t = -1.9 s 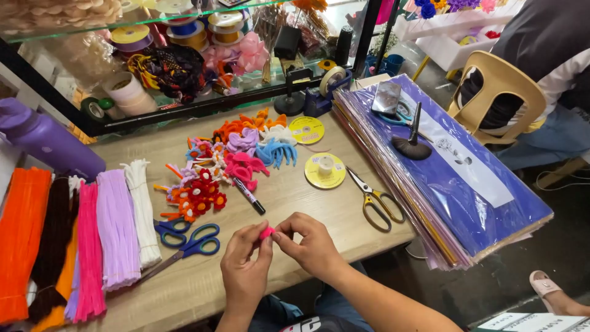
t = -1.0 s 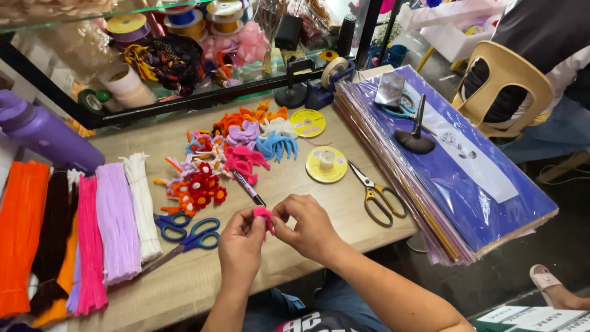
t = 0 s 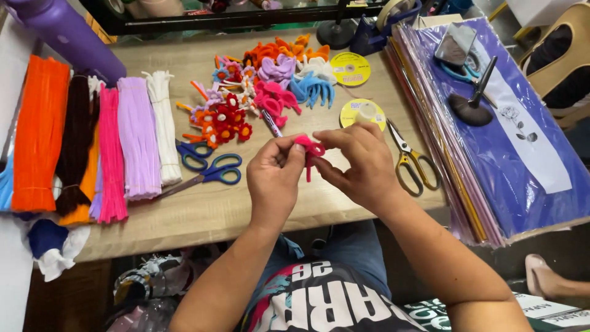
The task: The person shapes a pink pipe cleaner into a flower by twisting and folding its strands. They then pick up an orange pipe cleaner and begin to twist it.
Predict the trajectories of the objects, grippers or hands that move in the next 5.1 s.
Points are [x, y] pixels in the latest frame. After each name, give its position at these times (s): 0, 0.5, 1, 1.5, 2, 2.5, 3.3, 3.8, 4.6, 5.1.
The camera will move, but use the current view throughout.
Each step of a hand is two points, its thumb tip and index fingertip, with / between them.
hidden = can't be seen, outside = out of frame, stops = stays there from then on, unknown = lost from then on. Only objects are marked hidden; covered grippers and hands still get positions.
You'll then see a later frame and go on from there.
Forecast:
pink pipe cleaner flower: [310, 148] [310, 154] [311, 156] [311, 161] [303, 164] [306, 161] [305, 165] [309, 163] [311, 166] [308, 172]
left hand: [298, 145]/[303, 137] [301, 148]/[305, 141] [301, 151]/[305, 144] [305, 169]/[303, 152] [311, 175]/[301, 157] [302, 164]/[299, 155] [299, 160]/[300, 162] [298, 162]/[299, 158] [308, 179]/[304, 170] [312, 185]/[302, 179]
right hand: [314, 155]/[316, 134] [315, 154]/[315, 151] [314, 164]/[317, 153] [315, 171]/[320, 158] [309, 174]/[311, 167] [311, 167]/[316, 162] [312, 162]/[312, 160] [312, 170]/[318, 153] [314, 177]/[318, 166] [314, 177]/[312, 175]

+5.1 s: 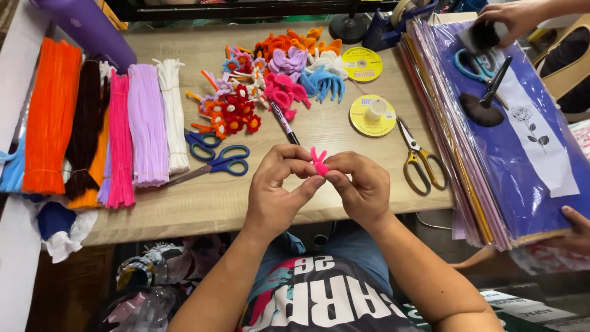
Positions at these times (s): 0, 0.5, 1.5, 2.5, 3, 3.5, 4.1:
pink pipe cleaner flower: [319, 165] [320, 167] [322, 168] [328, 165] [325, 170] [324, 172] [327, 177]
left hand: [323, 178]/[313, 172] [321, 180]/[315, 177] [321, 177]/[316, 176] [321, 175]/[324, 170] [309, 169]/[315, 169] [309, 169]/[313, 168] [323, 188]/[325, 178]
right hand: [326, 170]/[323, 168] [323, 176]/[324, 169] [325, 176]/[327, 171] [335, 170]/[334, 166] [335, 175]/[335, 171] [334, 175]/[334, 172] [334, 183]/[334, 177]

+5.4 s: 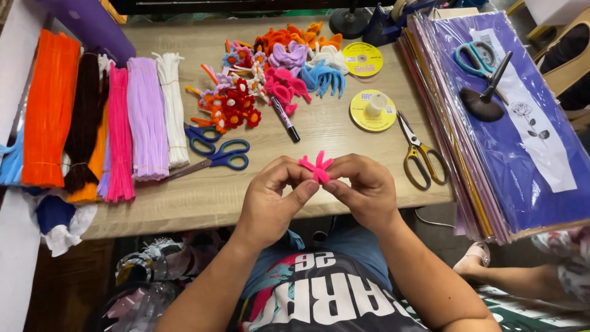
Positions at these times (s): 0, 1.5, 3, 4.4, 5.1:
pink pipe cleaner flower: [318, 171] [314, 177] [312, 175] [306, 164] [307, 164]
left hand: [318, 182]/[314, 179] [310, 181]/[313, 176] [295, 181]/[298, 177] [310, 180]/[303, 172] [300, 174]/[298, 173]
right hand: [323, 183]/[325, 175] [323, 177]/[323, 178] [323, 178]/[325, 180] [312, 179]/[314, 175] [317, 173]/[321, 175]

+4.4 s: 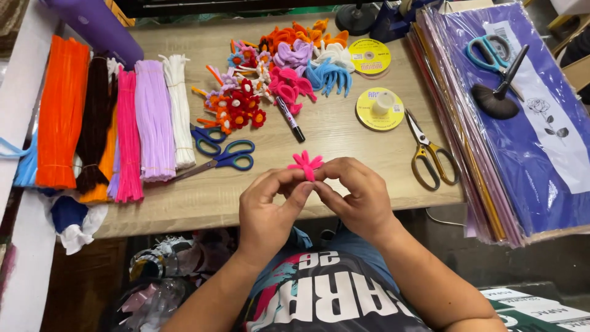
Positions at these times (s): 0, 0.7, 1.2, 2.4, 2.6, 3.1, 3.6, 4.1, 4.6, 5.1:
pink pipe cleaner flower: [307, 166] [308, 166] [305, 168] [312, 156] [314, 157] [308, 168] [305, 174] [310, 181] [300, 168] [306, 177]
left hand: [310, 182]/[304, 174] [301, 175]/[299, 175] [296, 172]/[297, 178] [310, 176]/[309, 169] [309, 179]/[310, 174] [310, 173]/[312, 161] [307, 177]/[312, 172] [314, 184]/[317, 180] [305, 170]/[306, 169] [309, 177]/[309, 175]
right hand: [314, 181]/[316, 176] [319, 175]/[322, 177] [320, 174]/[315, 160] [314, 176]/[318, 167] [317, 174]/[321, 167] [311, 182]/[317, 182] [317, 185]/[319, 185] [317, 183]/[322, 178] [313, 185]/[317, 174] [316, 183]/[322, 180]

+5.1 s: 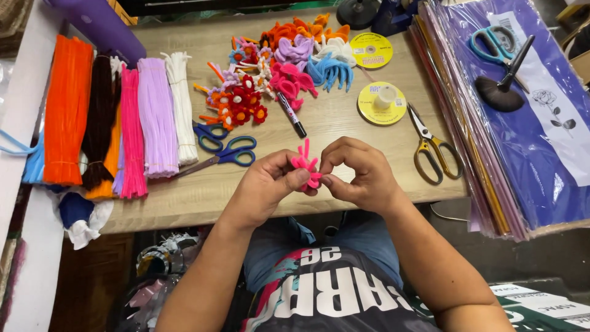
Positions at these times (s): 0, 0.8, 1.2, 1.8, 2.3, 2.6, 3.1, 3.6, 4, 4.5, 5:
pink pipe cleaner flower: [307, 171] [308, 172] [309, 175] [308, 171] [309, 168] [301, 156] [307, 165] [310, 167] [308, 168] [309, 168] [316, 162]
left hand: [310, 171]/[310, 169] [311, 175]/[310, 170] [309, 174]/[311, 176] [312, 175]/[308, 167] [311, 168]/[310, 166] [299, 156]/[296, 154] [306, 167]/[305, 160] [311, 170]/[311, 163] [310, 172]/[307, 167] [310, 169]/[307, 166] [310, 169]/[314, 155]
right hand: [317, 176]/[323, 173] [323, 174]/[327, 174] [323, 173]/[328, 174] [316, 176]/[319, 170] [316, 170]/[318, 165] [314, 175]/[321, 161] [312, 173]/[317, 167] [319, 169]/[320, 170] [332, 162]/[326, 148] [320, 168]/[322, 167] [333, 165]/[331, 143]

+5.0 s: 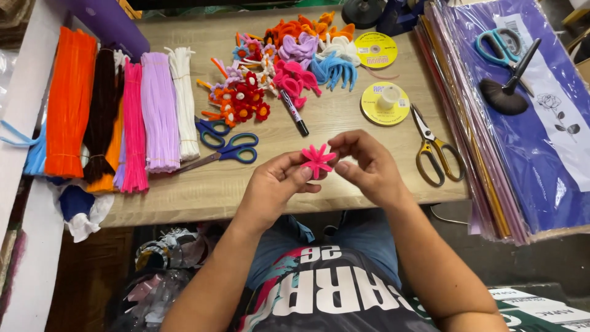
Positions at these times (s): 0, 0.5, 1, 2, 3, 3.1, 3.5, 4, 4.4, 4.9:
left hand: [312, 167]/[316, 153] [310, 164]/[313, 162] [315, 170]/[314, 165] [315, 171]/[311, 166] [322, 174]/[319, 166] [321, 172]/[323, 166] [316, 167]/[314, 163] [312, 169]/[315, 165] [311, 166]/[310, 161] [317, 159]/[314, 157]
right hand: [335, 164]/[333, 141] [317, 170]/[324, 165] [330, 164]/[320, 140] [325, 170]/[325, 155] [325, 165]/[334, 170] [326, 166]/[332, 171] [322, 170]/[323, 165] [319, 168]/[321, 169] [320, 163]/[322, 165] [323, 163]/[324, 159]

